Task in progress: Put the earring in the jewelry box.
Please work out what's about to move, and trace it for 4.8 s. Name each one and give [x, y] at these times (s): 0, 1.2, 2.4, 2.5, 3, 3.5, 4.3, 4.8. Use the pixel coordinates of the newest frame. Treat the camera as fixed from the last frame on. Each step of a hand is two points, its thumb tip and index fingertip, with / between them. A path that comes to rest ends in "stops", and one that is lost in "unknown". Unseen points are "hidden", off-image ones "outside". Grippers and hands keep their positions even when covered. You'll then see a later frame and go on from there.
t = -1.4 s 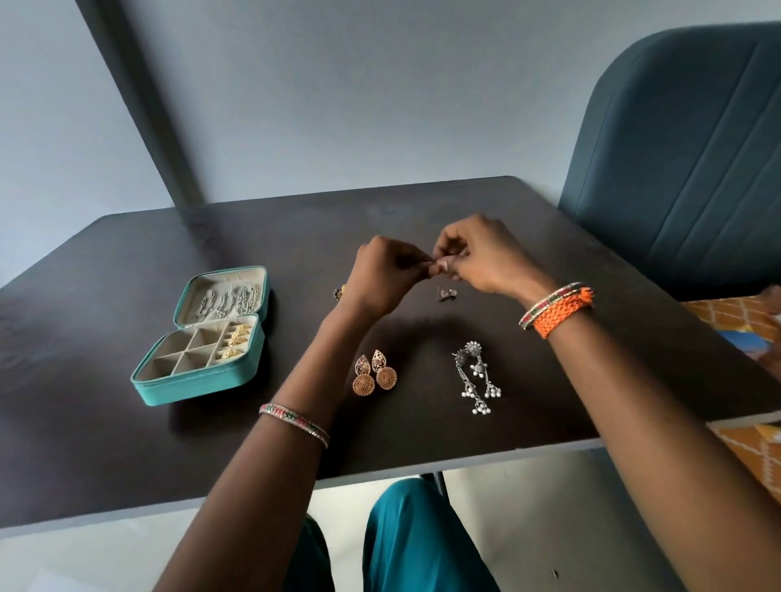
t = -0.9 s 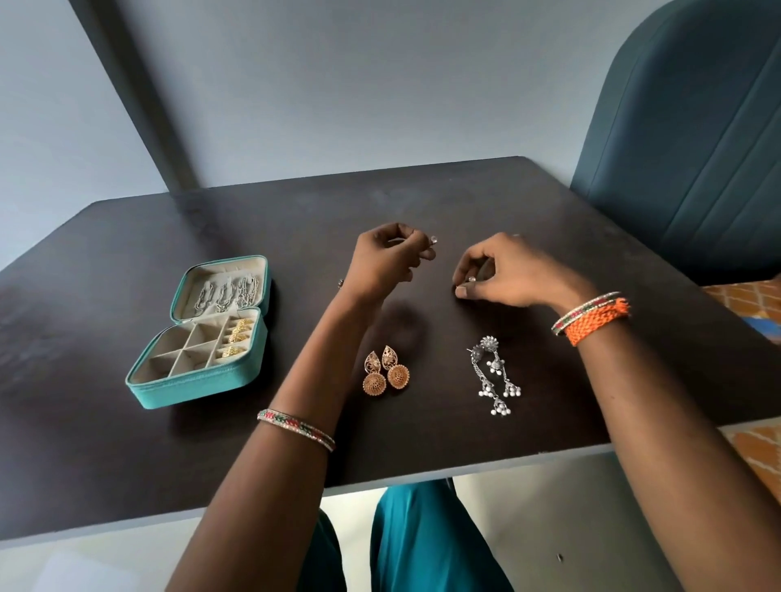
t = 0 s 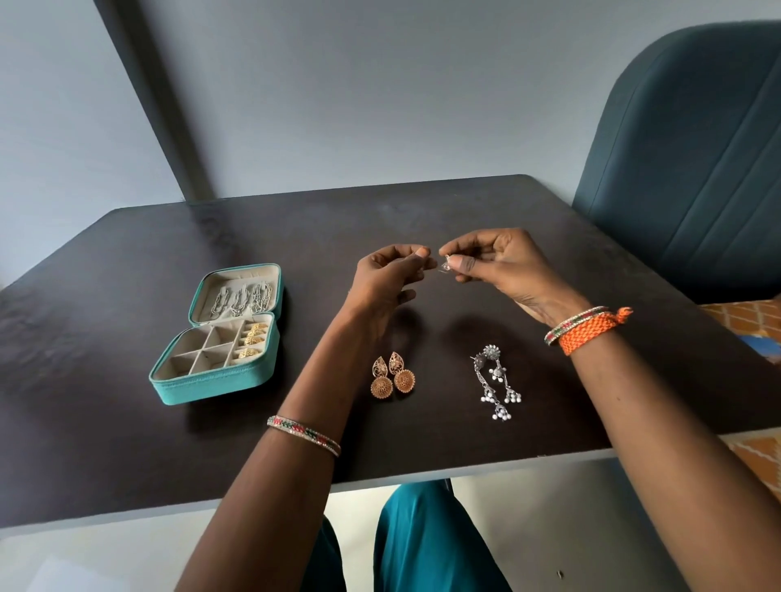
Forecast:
small triangle earring: [431, 260] [432, 288] [438, 310] stops
small triangle earring: [445, 265] [450, 279] [453, 306] stops
green and gold earring: [357, 296] [357, 296] [357, 296] [357, 296] [357, 296] [357, 296] [361, 298] [362, 279]
green and gold earring: hidden hidden hidden hidden hidden [378, 297] [377, 296] [379, 277]
left hand: [428, 251]/[429, 254] [430, 276]/[433, 273] [433, 297]/[432, 294] [434, 299]/[435, 295] [432, 270]/[432, 271] [339, 239]/[348, 245] [374, 288]/[362, 288] [368, 285]/[364, 281]
right hand: [449, 264]/[444, 254] [465, 278]/[440, 266] [448, 306]/[446, 293] [448, 304]/[446, 292] [462, 282]/[450, 281] [458, 261]/[452, 273] [369, 289]/[369, 285] [373, 278]/[373, 270]

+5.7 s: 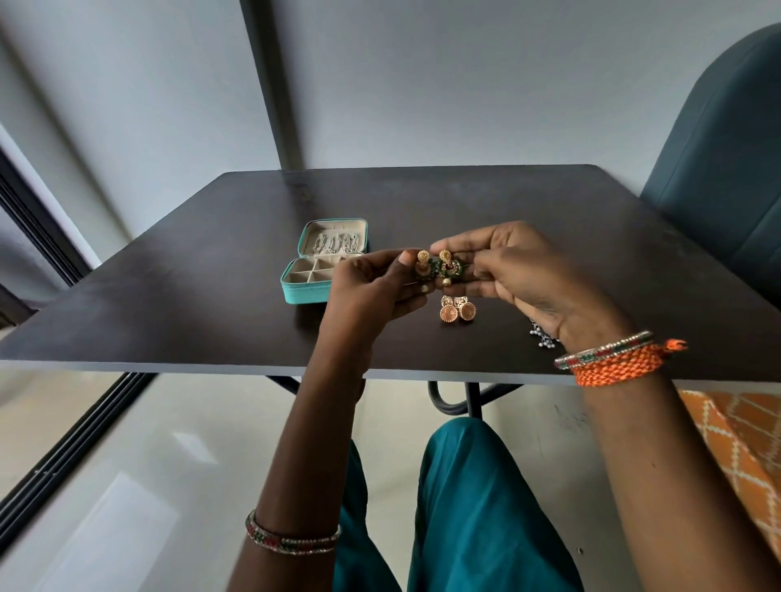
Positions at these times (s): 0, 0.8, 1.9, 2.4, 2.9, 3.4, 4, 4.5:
green and gold earring: [425, 266] [417, 290] [400, 321] [399, 325] [305, 280] [291, 279] hidden hidden
green and gold earring: [449, 266] [443, 286] [425, 315] [424, 322] [355, 255] [332, 279] [334, 280] [294, 284]
left hand: [410, 254]/[428, 255] [413, 282]/[420, 273] [387, 313]/[401, 303] [400, 316]/[403, 306] [309, 274]/[308, 269] [295, 280]/[296, 276] [307, 284]/[299, 277] [276, 291]/[288, 278]
right hand: [473, 272]/[432, 256] [466, 287]/[427, 264] [447, 326]/[419, 289] [440, 325]/[416, 293] [357, 250]/[348, 238] [340, 271]/[329, 264] [339, 272]/[332, 265] [298, 281]/[293, 273]

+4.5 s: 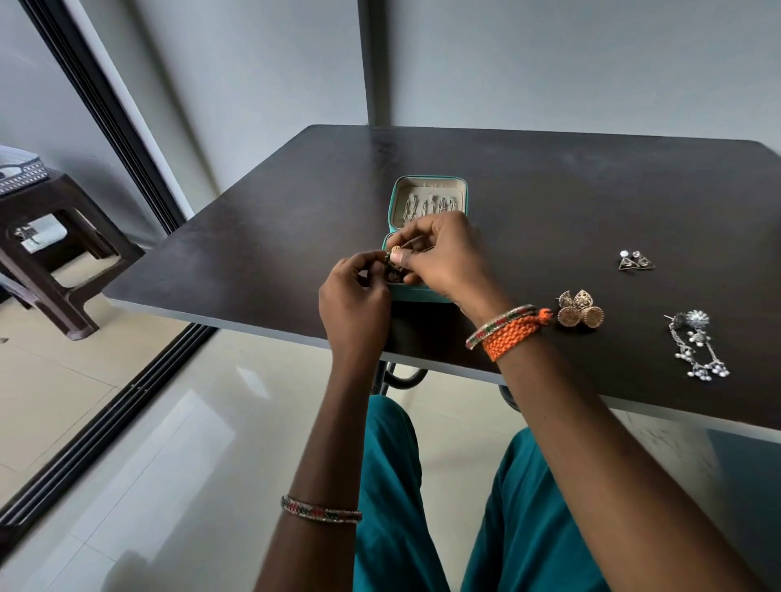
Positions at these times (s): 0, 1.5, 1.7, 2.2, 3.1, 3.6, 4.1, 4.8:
copper bell earring: [567, 310] [567, 310] [567, 310] [565, 304] [554, 297] [547, 356] [534, 358] [516, 360]
copper bell earring: [589, 310] [589, 310] [589, 310] [583, 306] [571, 298] [560, 357] [561, 357] [547, 359]
left hand: [371, 264]/[384, 251] [455, 246]/[463, 234] [546, 266]/[548, 278] [555, 289]/[561, 293] [542, 274]/[544, 259] [546, 337]/[555, 323] [534, 337]/[548, 327] [502, 335]/[525, 336]
right hand: [395, 255]/[391, 246] [569, 230]/[562, 222] [603, 267]/[600, 269] [571, 292]/[572, 297] [577, 280]/[563, 266] [566, 342]/[557, 315] [574, 339]/[563, 312] [556, 349]/[547, 322]

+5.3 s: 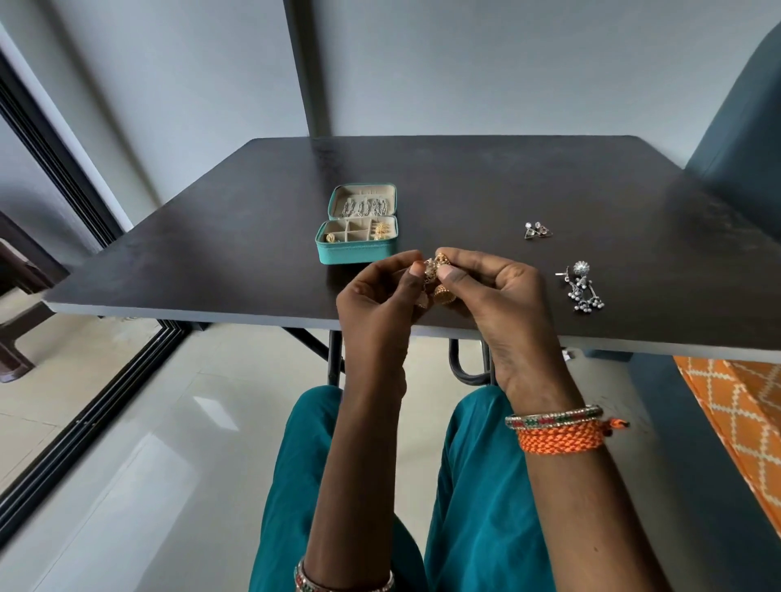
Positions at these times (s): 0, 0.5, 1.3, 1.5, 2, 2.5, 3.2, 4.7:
copper bell earring: [426, 282] [337, 195] [337, 218] [337, 223] [337, 234] stops
copper bell earring: [443, 280] [370, 199] [367, 224] [368, 226] [344, 209] [347, 207] [341, 231] [343, 238]
left hand: [415, 265]/[417, 254] [334, 199]/[332, 182] [342, 222]/[342, 224] [343, 225]/[339, 222] [320, 221]/[323, 208] [334, 222]/[337, 217] [317, 222]/[329, 218] [328, 223]/[331, 220]
right hand: [441, 263]/[440, 247] [366, 188]/[366, 179] [367, 216]/[363, 202] [367, 218]/[363, 204] [340, 200]/[338, 191] [348, 195]/[347, 190] [341, 217]/[340, 212] [341, 220]/[347, 226]

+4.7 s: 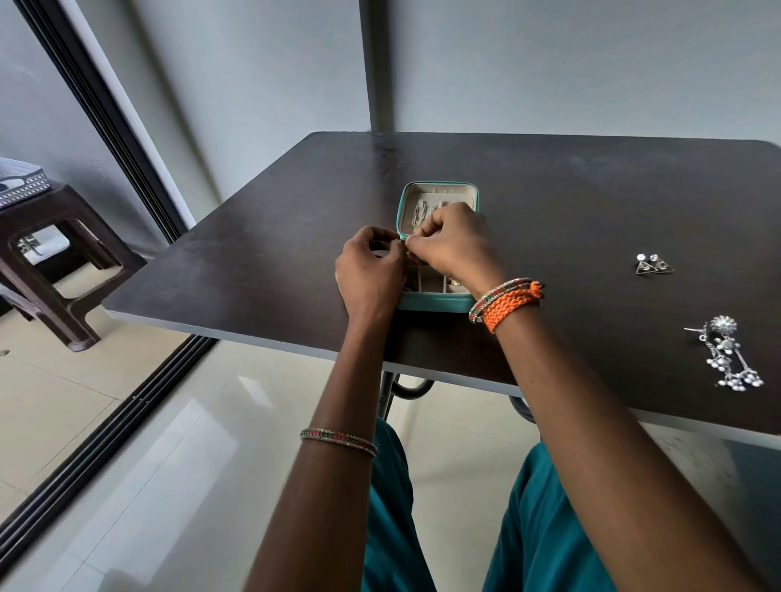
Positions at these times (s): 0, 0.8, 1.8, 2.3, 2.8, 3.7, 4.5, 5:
small triangle earring: [644, 265] [644, 265] [644, 265] [644, 265] [644, 265] hidden [646, 245] [637, 244]
small triangle earring: [661, 264] [661, 264] [661, 264] [661, 264] [661, 264] [674, 240] [678, 236] [671, 236]
left hand: [395, 241]/[399, 237] [390, 248]/[404, 238] [392, 244]/[405, 239] [545, 232]/[551, 231] [654, 237]/[627, 253] [642, 237]/[635, 242] [638, 234]/[645, 232] [630, 233]/[637, 231]
right hand: [410, 238]/[417, 245] [402, 234]/[411, 208] [436, 239]/[417, 244] [602, 222]/[577, 225] [661, 236]/[664, 252] [675, 222]/[662, 237] [680, 223]/[664, 220] [675, 252]/[652, 221]

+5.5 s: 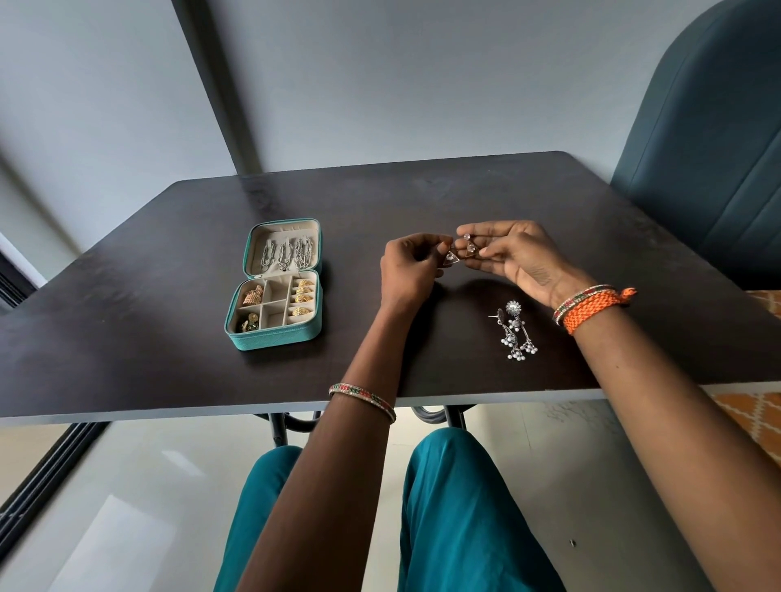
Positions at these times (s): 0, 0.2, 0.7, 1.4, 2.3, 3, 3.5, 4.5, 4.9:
small triangle earring: [470, 245] [470, 245] [470, 247] hidden [280, 267] hidden hidden hidden hidden
silver dangling earring: [508, 337] [508, 337] [508, 337] [508, 337] [508, 337] [508, 337] [510, 336] [365, 305] [325, 323]
silver dangling earring: [519, 326] [519, 326] [519, 326] [519, 326] [519, 326] [519, 326] [519, 326] [412, 301] [378, 309]
left hand: [438, 248]/[448, 244] [436, 255]/[449, 247] [431, 263]/[453, 248] [334, 244]/[333, 243] [278, 279]/[279, 272] [282, 280]/[302, 263] [507, 295]/[489, 304] [384, 274]/[392, 255] [342, 280]/[346, 265]
right hand: [482, 260]/[458, 236] [492, 269]/[457, 237] [494, 269]/[459, 238] [353, 230]/[350, 223] [282, 263]/[284, 257] [319, 264]/[314, 260] [526, 296]/[534, 307] [414, 278]/[396, 254] [375, 297]/[354, 261]

